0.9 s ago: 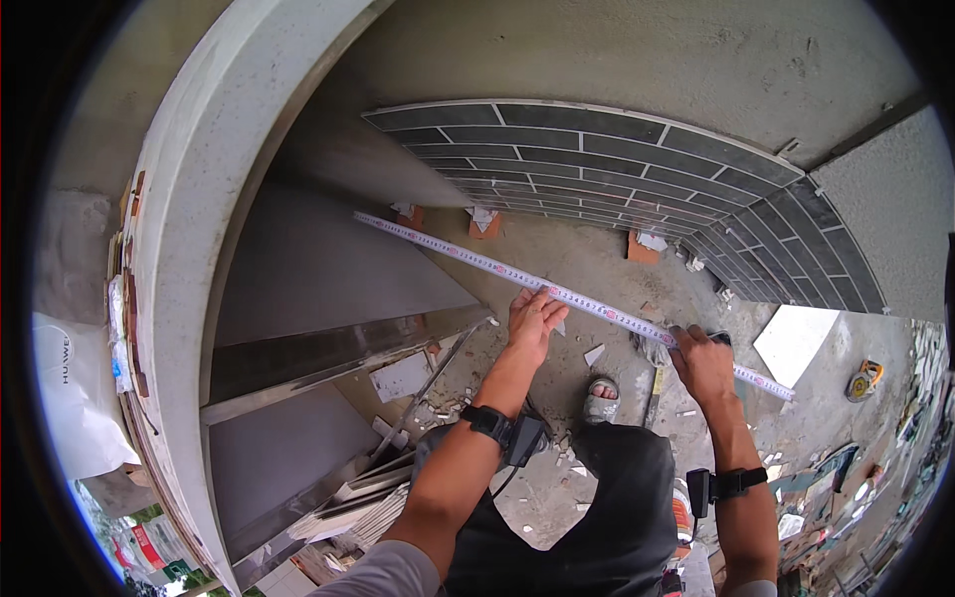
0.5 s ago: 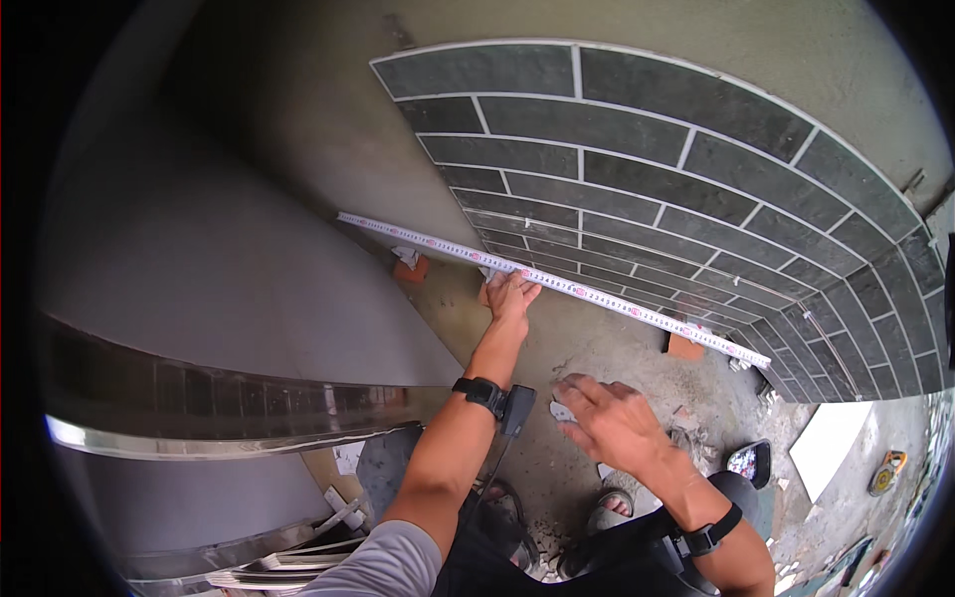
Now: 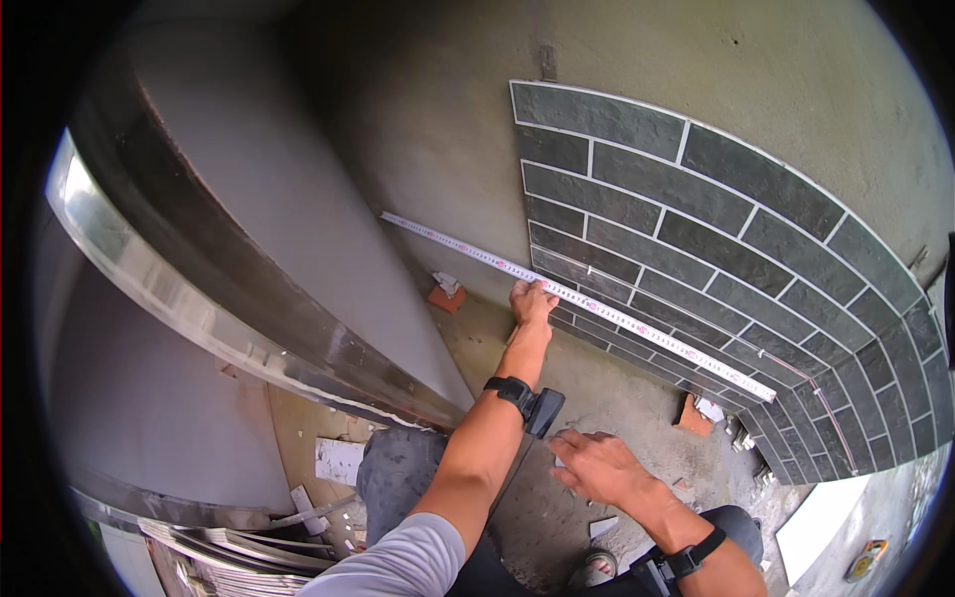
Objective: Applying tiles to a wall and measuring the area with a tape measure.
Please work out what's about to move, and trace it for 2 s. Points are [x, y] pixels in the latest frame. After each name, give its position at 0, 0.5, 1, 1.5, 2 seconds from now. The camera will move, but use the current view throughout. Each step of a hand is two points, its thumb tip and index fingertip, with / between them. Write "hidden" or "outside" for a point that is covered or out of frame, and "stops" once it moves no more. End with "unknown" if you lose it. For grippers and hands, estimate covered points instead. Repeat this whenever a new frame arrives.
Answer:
left hand: [538, 281]/[541, 279] [521, 276]/[524, 275] [527, 271]/[528, 270] stops
right hand: [560, 472]/[557, 446] [573, 460]/[572, 437] [572, 452]/[571, 428] stops

